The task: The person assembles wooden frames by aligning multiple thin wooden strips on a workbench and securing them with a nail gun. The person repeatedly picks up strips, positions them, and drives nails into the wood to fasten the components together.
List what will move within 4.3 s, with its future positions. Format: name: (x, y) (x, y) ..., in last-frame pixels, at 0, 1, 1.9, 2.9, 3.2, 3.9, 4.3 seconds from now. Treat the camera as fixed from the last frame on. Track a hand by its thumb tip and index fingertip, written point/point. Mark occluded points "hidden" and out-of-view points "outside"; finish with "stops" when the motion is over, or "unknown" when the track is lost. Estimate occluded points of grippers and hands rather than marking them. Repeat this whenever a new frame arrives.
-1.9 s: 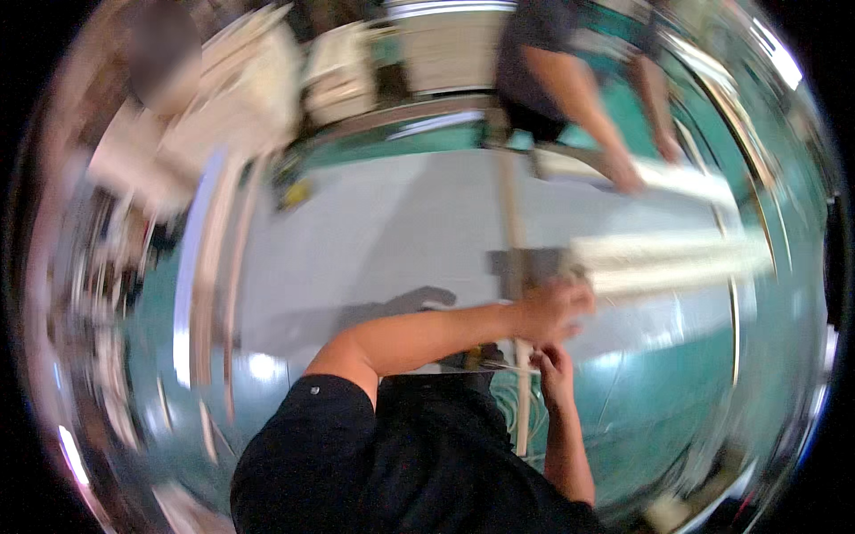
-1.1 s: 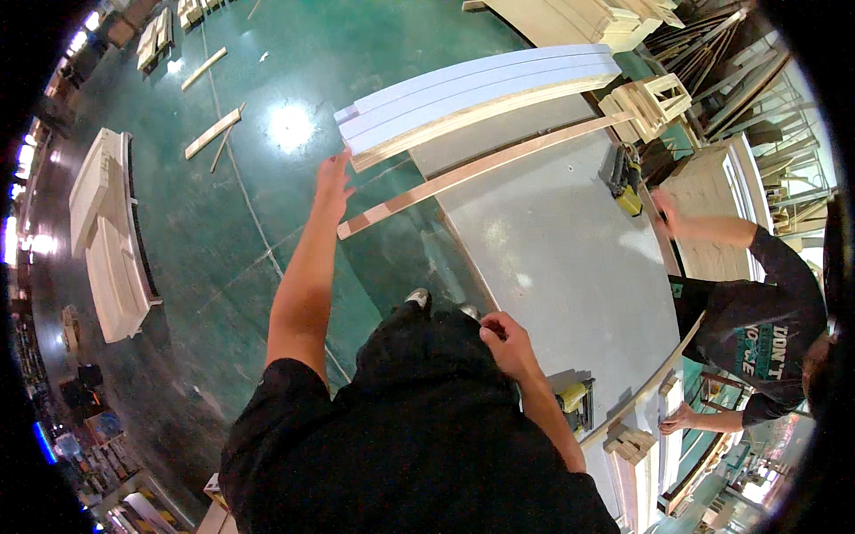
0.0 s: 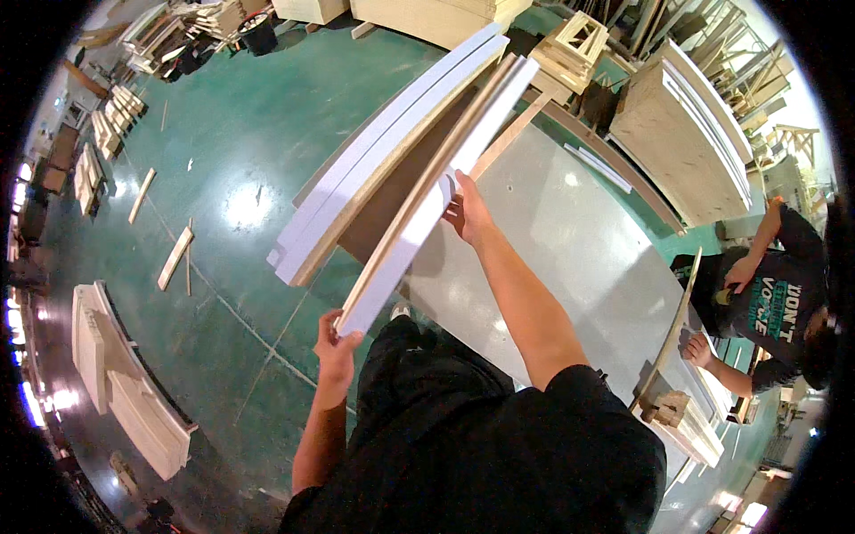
bundle of long plywood strips: (425, 187) (434, 184) (574, 302) (544, 296) (557, 294) (601, 305) (601, 305)
lavender-faced particleboard strip: (441, 200) (451, 215) (555, 323) (521, 261) (512, 252) (548, 286) (548, 303)
lavender-faced particleboard strip: (433, 194) (444, 210) (547, 316) (516, 250) (507, 233) (537, 244) (537, 244)
left hand: (357, 333)/(341, 312) (351, 341)/(333, 316) (383, 376)/(395, 372) (389, 334)/(388, 327) (366, 325)/(363, 320) (387, 403)/(380, 390) (406, 401)/(402, 394)
right hand: (459, 175)/(447, 182) (458, 190)/(440, 189) (536, 327)/(552, 316) (520, 325)/(542, 301) (523, 330)/(544, 304) (568, 301)/(558, 292) (550, 320)/(546, 337)

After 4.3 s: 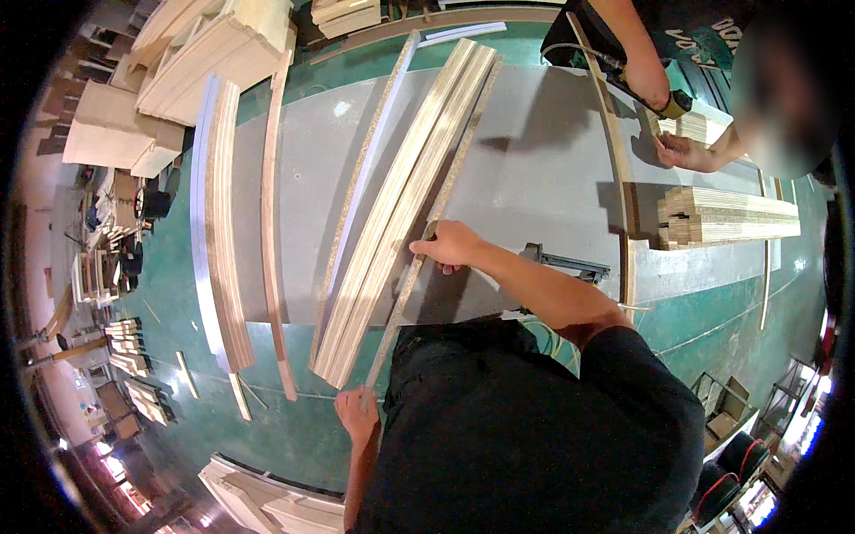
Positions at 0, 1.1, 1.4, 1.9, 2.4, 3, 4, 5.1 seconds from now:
bundle of long plywood strips: (398, 207) (409, 185) (410, 187) (414, 196) (412, 219) (418, 242) (421, 234) (423, 235)
lavender-faced particleboard strip: (437, 216) (435, 213) (438, 214) (440, 215) (445, 240) (451, 253) stops
lavender-faced particleboard strip: (358, 187) (358, 187) (358, 187) (358, 187) (358, 187) (365, 220) (381, 219) (386, 222)
left hand: (370, 394)/(362, 391) (363, 396)/(354, 393) (366, 397)/(356, 395) (352, 401)/(350, 398) (351, 402)/(353, 401) (321, 361)/(321, 362) (329, 368)/(325, 369) (330, 370)/(324, 372)
right hand: (415, 246)/(437, 258) (488, 64)/(496, 47) (490, 67)/(494, 54) (490, 65)/(494, 55) (511, 74)/(515, 68) (443, 31)/(441, 18) (463, 39)/(472, 32) (470, 42)/(479, 32)

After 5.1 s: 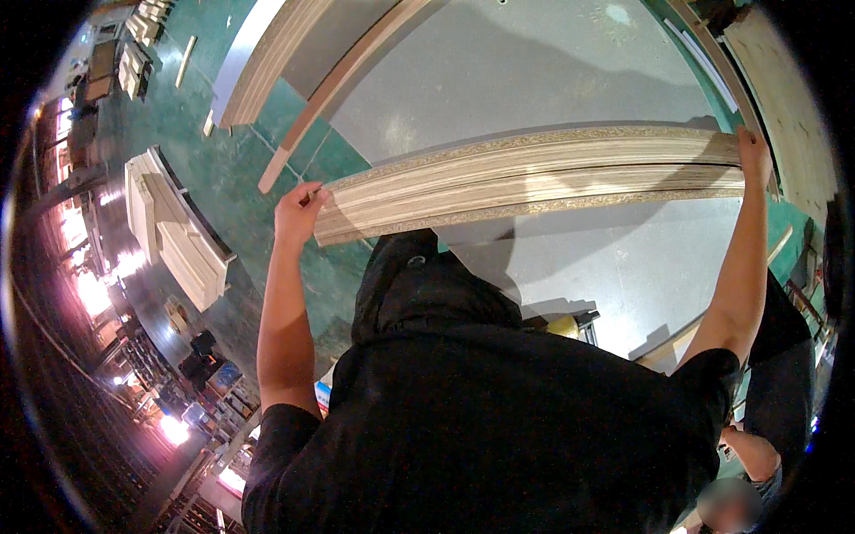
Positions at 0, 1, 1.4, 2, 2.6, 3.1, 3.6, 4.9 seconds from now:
bundle of long plywood strips: (534, 174) (518, 182) (517, 181) (518, 182) (515, 181) (514, 181) (522, 177) (545, 177)
lavender-faced particleboard strip: (537, 208) (522, 212) (521, 212) (522, 213) (520, 213) (518, 212) (527, 211) (548, 207)
lavender-faced particleboard strip: (530, 139) (513, 149) (512, 149) (511, 150) (508, 151) (508, 149) (517, 148) (547, 147)
left hand: (325, 193)/(318, 186) (323, 210)/(312, 192) (325, 215)/(311, 192) (328, 220)/(311, 193) (340, 238)/(309, 192) (337, 243)/(305, 193) (336, 240)/(308, 190) (337, 259)/(326, 190)
right hand: (738, 125)/(747, 127) (731, 139)/(739, 135) (738, 159)/(738, 135) (732, 138)/(746, 136) (731, 136)/(744, 134) (727, 134)/(741, 132) (728, 139)/(741, 137) (676, 206)/(665, 132)

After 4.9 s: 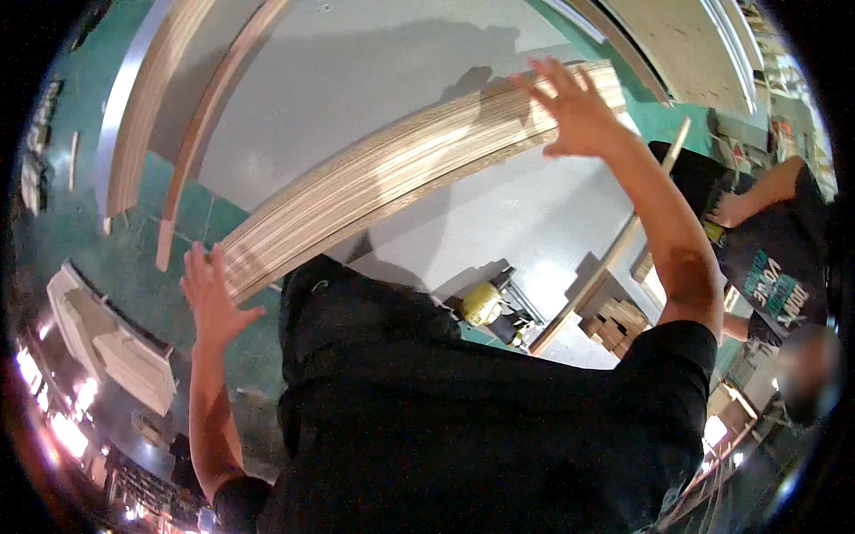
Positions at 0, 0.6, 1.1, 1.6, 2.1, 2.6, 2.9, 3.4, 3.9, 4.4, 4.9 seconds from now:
bundle of long plywood strips: (414, 160) (403, 184) (402, 187) (382, 191) (313, 208) (323, 193) (320, 193) (311, 195) (307, 191) (307, 211) (299, 212)
lavender-faced particleboard strip: (427, 188) (409, 213) (402, 220) (375, 225) (303, 246) hidden hidden hidden hidden (296, 243) (289, 243)
lavender-faced particleboard strip: (401, 129) (393, 153) (399, 155) (380, 160) (308, 178) (322, 170) (319, 172) (309, 174) (306, 172) hidden hidden
yellow and black nail gun: (493, 307) (493, 307) (493, 307) (502, 298) (405, 308) (247, 272) (248, 270) (249, 265) (244, 263) (237, 206) (229, 202)
left hand: (247, 309)/(214, 245) (244, 272)/(236, 212) (236, 246)/(239, 184) (244, 244)/(245, 183) (241, 255)/(219, 194) (258, 241)/(249, 194) (258, 237)/(248, 197) (250, 242)/(249, 194) (249, 239)/(245, 194) stops
right hand: (554, 139)/(518, 73) (532, 182)/(497, 114) (534, 220)/(527, 157) (498, 317)/(522, 289) (424, 324)/(434, 300) (285, 282)/(272, 251) (286, 281)/(270, 251) (288, 277)/(273, 247) (284, 271)/(271, 245) (280, 218)/(267, 183) (272, 211)/(261, 184)

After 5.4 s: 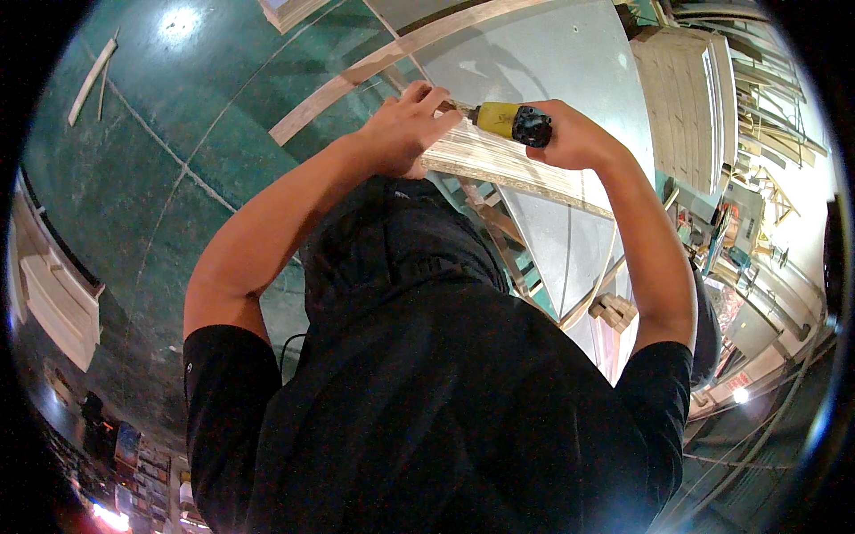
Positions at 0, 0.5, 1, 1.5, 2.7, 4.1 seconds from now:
lavender-faced particleboard strip: (512, 183) (510, 185) (509, 181) (551, 199) (467, 178) (551, 202)
lavender-faced particleboard strip: hidden hidden (486, 116) (537, 141) (518, 133) (526, 139)
yellow and black nail gun: (514, 121) (505, 121) (537, 138) (595, 226) (591, 219) (604, 179)
left hand: (418, 162)/(461, 116) (417, 162)/(456, 117) (414, 167)/(455, 117) (531, 202)/(571, 172) (536, 189)/(573, 172) (539, 198)/(569, 185)
right hand: (528, 151)/(513, 122) (523, 152)/(512, 125) (550, 172)/(544, 149) (601, 240)/(598, 220) (599, 234)/(592, 209) (610, 201)/(603, 171)

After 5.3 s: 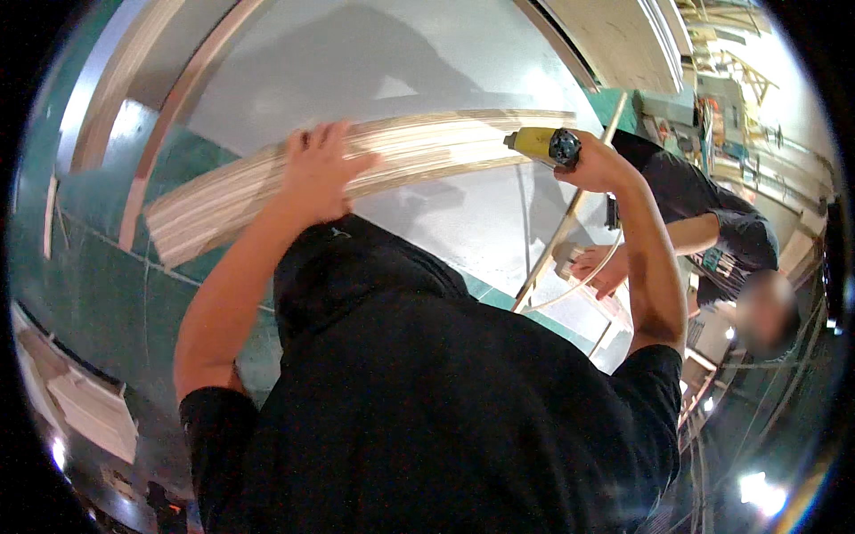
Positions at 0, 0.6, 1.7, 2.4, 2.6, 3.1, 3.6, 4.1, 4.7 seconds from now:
bundle of long plywood strips: (361, 158) (403, 153) (425, 195) (415, 204) (415, 204) (410, 203) (404, 203) (403, 204) (380, 194)
lavender-faced particleboard strip: (371, 186) (478, 167) (497, 217) (397, 233) (395, 232) (405, 227) (400, 229) (387, 229) (384, 224)
lavender-faced particleboard strip: (358, 127) (398, 126) (425, 166) (412, 173) (411, 173) (406, 174) (399, 173) (398, 174) (376, 166)
yellow and black nail gun: (545, 144) (552, 207) (569, 252) (566, 231) (565, 231) (572, 214) (570, 192) (597, 213) (569, 250)
left hand: (349, 202)/(380, 156) (460, 180)/(489, 140) (482, 222)/(518, 190) (490, 223)/(523, 198) (490, 224)/(523, 198) (491, 222)/(523, 198) (491, 222)/(522, 197) (480, 226)/(509, 193) (180, 238)/(155, 208)
right hand: (560, 175)/(554, 146) (567, 217)/(550, 196) (581, 257)/(571, 237) (577, 233)/(566, 218) (576, 234)/(567, 220) (582, 221)/(574, 203) (580, 200)/(571, 183) (586, 229)/(589, 221) (566, 259)/(584, 246)

